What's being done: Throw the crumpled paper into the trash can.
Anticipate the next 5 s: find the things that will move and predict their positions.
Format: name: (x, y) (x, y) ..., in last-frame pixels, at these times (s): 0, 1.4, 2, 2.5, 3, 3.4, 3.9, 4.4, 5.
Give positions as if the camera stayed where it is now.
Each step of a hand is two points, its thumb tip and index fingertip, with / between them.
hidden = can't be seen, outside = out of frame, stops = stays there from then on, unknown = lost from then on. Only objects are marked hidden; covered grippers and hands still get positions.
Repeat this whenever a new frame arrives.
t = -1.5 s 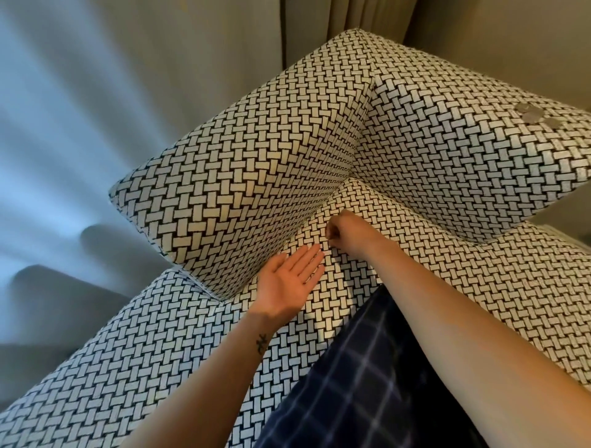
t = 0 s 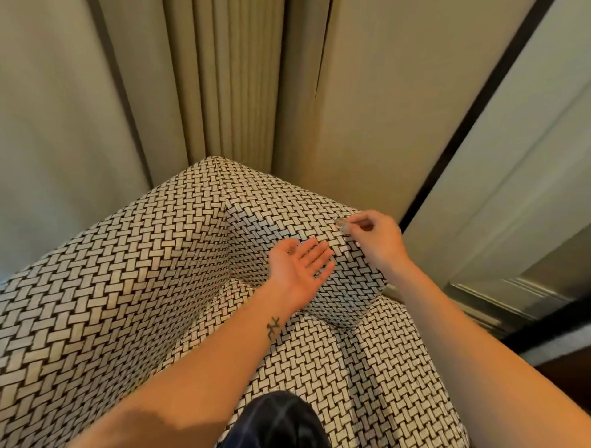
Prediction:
silver coin: (343, 224) (328, 229) hidden hidden hidden hidden hidden hidden hidden
left hand: (302, 244)/(320, 243) (169, 349)/(199, 346) (139, 390)/(188, 389) (137, 390)/(192, 390) (126, 411)/(180, 410) (115, 417)/(174, 417) (125, 410)/(182, 417) stops
right hand: (343, 224)/(344, 221) (202, 325)/(197, 318) (169, 355)/(183, 343) (154, 354)/(171, 332) (132, 385)/(149, 355) (137, 388)/(152, 380) (129, 396)/(150, 392) (123, 397)/(145, 392) (132, 399)/(138, 392)

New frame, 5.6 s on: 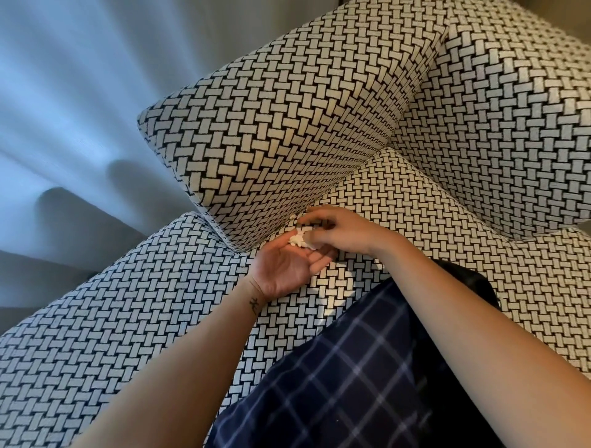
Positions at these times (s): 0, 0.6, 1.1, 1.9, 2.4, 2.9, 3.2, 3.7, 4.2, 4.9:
crumpled paper scraps: (302, 239) (291, 268) (294, 264) (291, 260) (290, 253) (287, 258) (289, 259) (287, 258) (286, 265) (283, 266)
left hand: (303, 234)/(327, 241) (292, 264)/(313, 254) (282, 231)/(319, 258) (295, 255)/(317, 258) (288, 245)/(317, 256) (287, 245)/(310, 250) (290, 251)/(311, 252) (289, 244)/(311, 248) (293, 260)/(299, 256) (285, 253)/(300, 253)
right hand: (305, 237)/(295, 222) (289, 225)/(298, 211) (275, 234)/(294, 218) (280, 224)/(285, 221) (288, 232)/(282, 225) (292, 252)/(283, 248) (293, 247)/(283, 236) (306, 244)/(283, 238) (306, 237)/(293, 240) (321, 238)/(303, 225)

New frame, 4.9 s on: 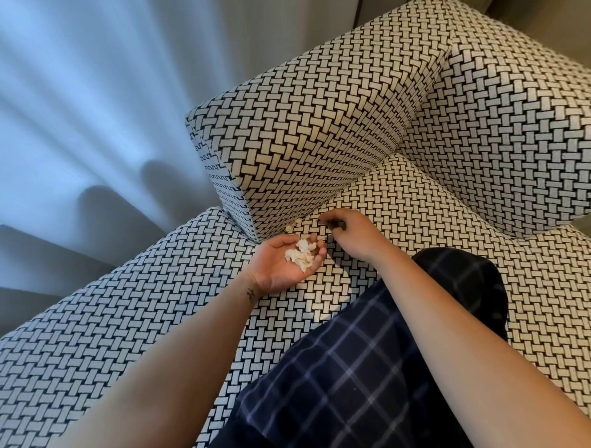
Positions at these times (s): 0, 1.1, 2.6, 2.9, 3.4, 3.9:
crumpled paper scraps: (301, 255) (295, 257) (290, 259) stops
left hand: (303, 243)/(317, 243) (295, 234)/(319, 245) (285, 240)/(310, 251) (285, 243)/(309, 250) (286, 244)/(314, 252) (284, 239)/(309, 255)
right hand: (336, 230)/(320, 219) (325, 228)/(322, 228) (296, 244)/(300, 242) (300, 255)/(297, 240) (296, 226)/(308, 225) (282, 226)/(294, 224)

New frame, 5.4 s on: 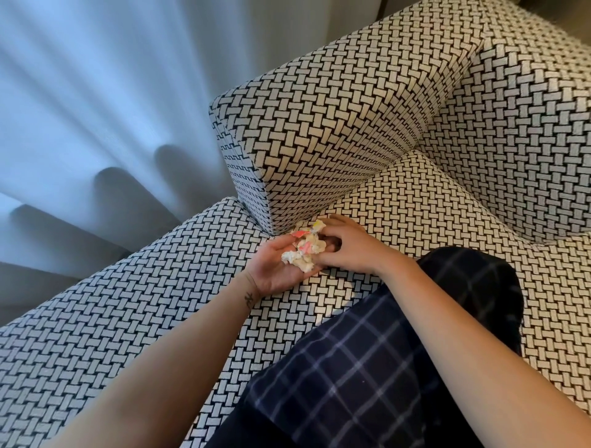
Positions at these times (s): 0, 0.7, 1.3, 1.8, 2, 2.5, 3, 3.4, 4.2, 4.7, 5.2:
left hand: (300, 240)/(323, 247) (300, 230)/(325, 242) (313, 252)/(322, 246) (296, 239)/(314, 240) (277, 234)/(305, 242) (276, 237)/(301, 240) (291, 247)/(313, 250) (297, 251)/(309, 250) (294, 255)/(309, 256) (297, 255)/(311, 253) (296, 254)/(311, 251)
right hand: (312, 257)/(308, 229) (315, 246)/(308, 238) (319, 242)/(315, 232) (320, 268)/(326, 260) (309, 287)/(320, 273) (326, 246)/(323, 244) (294, 259)/(295, 255) (292, 241)/(304, 229) (286, 230)/(310, 228) (285, 231)/(309, 227) (301, 223)/(299, 228)

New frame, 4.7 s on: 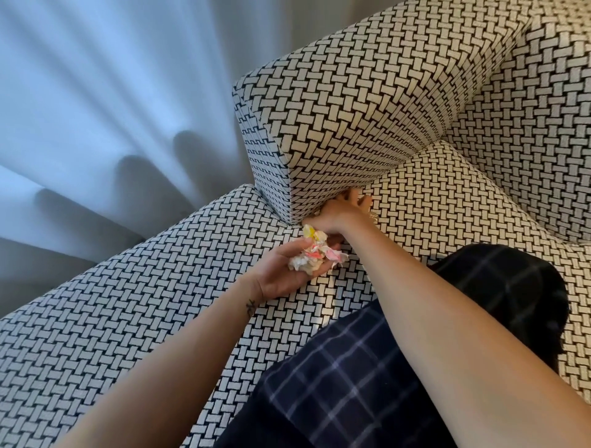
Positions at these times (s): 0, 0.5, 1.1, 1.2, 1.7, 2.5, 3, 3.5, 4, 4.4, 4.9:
crumpled paper scraps: (317, 252) (318, 250) (310, 245) (311, 245) (354, 226) outside outside outside outside stops
left hand: (316, 246)/(330, 244) (316, 245)/(330, 242) (311, 243)/(327, 238) (312, 240)/(332, 240) (366, 224)/(376, 223) outside outside outside outside outside outside
right hand: (303, 221)/(327, 218) (321, 213)/(317, 218) (321, 237)/(314, 226) (321, 243)/(312, 229) (368, 235)/(368, 203) outside outside outside outside outside outside

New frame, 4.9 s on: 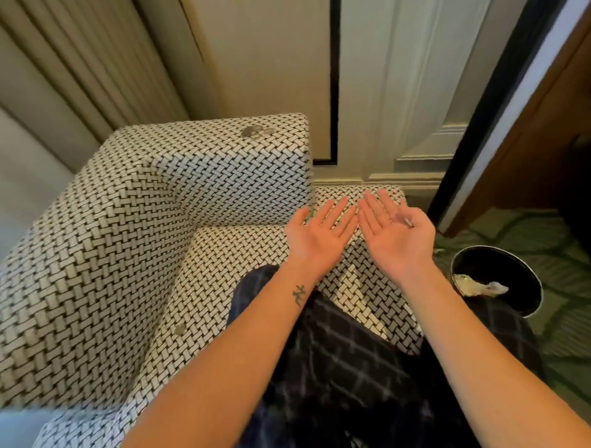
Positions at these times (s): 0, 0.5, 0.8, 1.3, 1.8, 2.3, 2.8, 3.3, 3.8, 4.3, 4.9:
tiny white paper scrap: hidden hidden hidden hidden hidden (155, 407) (115, 418) (139, 413) (154, 407) (159, 396) (161, 394)
left hand: (310, 204)/(335, 204) (146, 262)/(180, 246) (109, 313)/(142, 293) (130, 377)/(168, 357) (113, 394)/(156, 371) (88, 429)/(130, 399) (99, 424)/(142, 393) (104, 421)/(146, 397) (115, 408)/(164, 388) (120, 395)/(171, 375) (125, 397)/(172, 378)
right hand: (391, 210)/(374, 197) (221, 226)/(203, 221) (168, 264)/(152, 264) (143, 313)/(131, 318) (168, 342)/(160, 337) (154, 411)/(147, 396) (116, 417)/(111, 412) (132, 367)/(129, 357) (110, 410)/(134, 364) (113, 404)/(132, 360) (108, 399)/(121, 388)

